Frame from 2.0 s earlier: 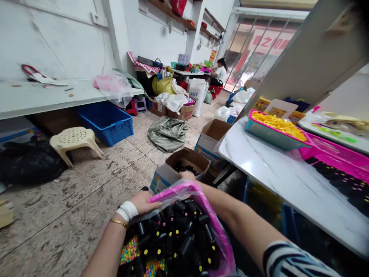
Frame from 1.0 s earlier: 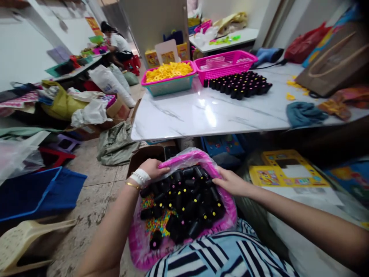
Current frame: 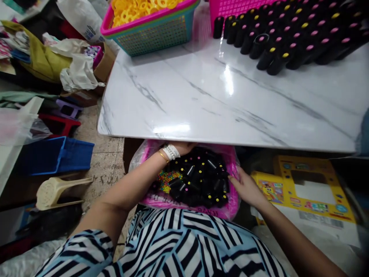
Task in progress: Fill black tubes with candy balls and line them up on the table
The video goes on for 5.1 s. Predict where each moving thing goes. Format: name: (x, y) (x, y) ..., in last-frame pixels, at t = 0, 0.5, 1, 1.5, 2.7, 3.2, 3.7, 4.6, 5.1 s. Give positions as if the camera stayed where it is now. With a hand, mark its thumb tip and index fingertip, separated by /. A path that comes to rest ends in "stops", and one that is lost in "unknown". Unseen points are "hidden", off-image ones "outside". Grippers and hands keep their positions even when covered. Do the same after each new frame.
pink plastic-lined basket of tubes and candy: (187, 178) (188, 179) (158, 184) stops
black tube with pink dot: hidden hidden hidden hidden hidden hidden hidden (195, 170) (182, 172)
left hand: (198, 144)/(198, 138) (154, 158)/(154, 149) (141, 179)/(147, 170) (146, 173)/(153, 169) (188, 197)/(190, 185) (182, 180)/(180, 176) (182, 164)/(183, 161) (183, 167)/(190, 160) (180, 166)/(188, 160)
right hand: (231, 178)/(228, 172) (230, 179)/(233, 170) (171, 173)/(169, 165) (137, 187)/(146, 164) (194, 169)/(191, 165) (190, 174)/(190, 170) (190, 170)/(192, 168) (197, 175)/(187, 168) (181, 178)/(174, 169)

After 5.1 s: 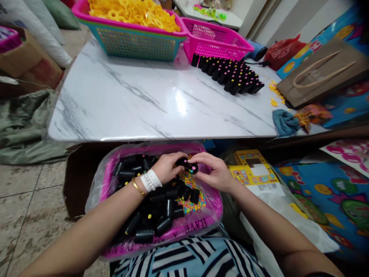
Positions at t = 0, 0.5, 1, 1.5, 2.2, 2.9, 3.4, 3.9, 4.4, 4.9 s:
black tube with pink dot: (193, 168) (211, 111) stops
black tube with pink dot: (182, 162) (186, 159) (190, 163) (190, 172) (224, 115) stops
black tube with pink dot: hidden hidden hidden hidden (185, 168) (187, 170) (191, 171) (196, 174) stops
left hand: (182, 167)/(190, 159) (187, 167)/(186, 152) (187, 175)/(183, 167) (174, 185)/(173, 180) (183, 171)/(189, 164) (183, 171)/(185, 169) (177, 165)/(174, 162) (176, 164)/(171, 160) (179, 168)/(178, 160) (181, 170)/(184, 161)
right hand: (197, 172)/(190, 163) (216, 120)/(219, 106) (191, 167)/(186, 159) (192, 174)/(185, 168) (224, 120)/(230, 109) (188, 177)/(186, 172) (185, 176)/(183, 175) (200, 176)/(194, 170) (200, 175)/(191, 171) (202, 177)/(196, 166)

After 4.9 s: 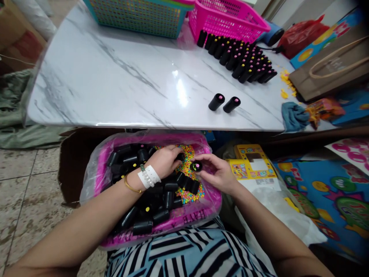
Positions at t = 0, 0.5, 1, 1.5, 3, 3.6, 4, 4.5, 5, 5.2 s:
black tube with pink dot: (197, 165) (189, 168) (209, 159) (244, 103) (244, 107) stops
black tube with yellow dot: (180, 157) (177, 156) (185, 155) (186, 153) (184, 169) (216, 153) (211, 154) (204, 159) (201, 162) (207, 158)
black tube with pink dot: hidden hidden hidden hidden hidden hidden hidden (191, 171) (190, 178) (189, 177)
left hand: (180, 161)/(183, 153) (177, 159)/(178, 152) (183, 160)/(188, 153) (185, 158)/(191, 151) (173, 152)/(166, 150) (177, 169)/(172, 163) (179, 176)/(176, 169) (190, 176)/(198, 168) (189, 183)/(196, 176) (189, 182)/(197, 175)
right hand: (201, 170)/(196, 158) (191, 171)/(184, 169) (211, 164)/(207, 155) (244, 111)/(256, 95) (188, 172)/(182, 165) (222, 155)/(218, 146) (217, 158)/(212, 150) (210, 162)/(204, 155) (207, 165)/(201, 157) (206, 164)/(207, 155)

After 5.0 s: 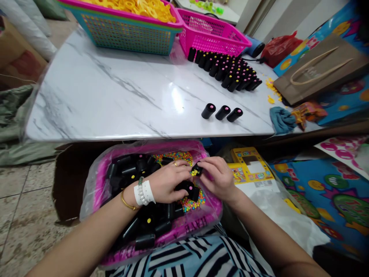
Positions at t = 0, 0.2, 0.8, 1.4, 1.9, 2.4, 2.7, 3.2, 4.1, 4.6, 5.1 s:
black tube with yellow dot: (197, 170) (202, 165) (242, 113) stops
black tube with pink dot: (187, 187) (186, 186) (191, 163) (186, 166) (185, 174) (216, 130) (213, 119) stops
black tube with pink dot: hidden hidden hidden hidden hidden (178, 168) (180, 165) (182, 175) (186, 171) (208, 143) (201, 123)
left hand: (186, 192)/(192, 184) (186, 191)/(194, 183) (190, 171)/(191, 162) (173, 167)/(170, 164) (170, 179)/(169, 168) (177, 172)/(182, 165) (183, 170)/(181, 161) (183, 170)/(180, 165) (166, 163)/(167, 161) (171, 166)/(170, 160) (197, 132)/(189, 103)
right hand: (203, 172)/(197, 165) (202, 171)/(202, 163) (244, 124)/(248, 116) (190, 166)/(184, 162) (189, 176)/(181, 169) (212, 135)/(217, 130) (207, 144)/(209, 140) (186, 180)/(175, 164) (187, 178)/(182, 167) (203, 149)/(207, 139) (221, 131)/(228, 120)

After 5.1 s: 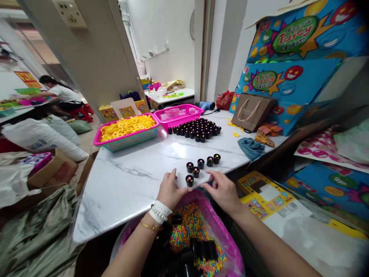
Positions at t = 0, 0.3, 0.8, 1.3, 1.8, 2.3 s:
black tube with pink dot: (190, 167) (189, 165) (189, 158) (180, 147) hidden hidden
black tube with pink dot: (201, 163) (201, 163) (197, 156) (188, 147) hidden hidden
black tube with pink dot: (210, 162) (210, 162) (202, 156) (192, 149) hidden hidden
black tube with yellow dot: (217, 158) (216, 158) (206, 156) (196, 152) hidden hidden
black tube with pink dot: (196, 172) (196, 169) (195, 161) (185, 150) hidden hidden
black tube with pink dot: (190, 180) (190, 172) (189, 162) (180, 151) hidden hidden
left hand: (189, 188)/(177, 169) (197, 178)/(188, 159) (197, 169)/(189, 156) (186, 155)/(180, 148) (177, 142)/(174, 135) (174, 138)/(166, 131)
right hand: (204, 182)/(205, 172) (216, 170)/(214, 148) (199, 163)/(198, 151) (190, 155)/(192, 145) (180, 142)/(184, 135) (180, 143)/(184, 133)

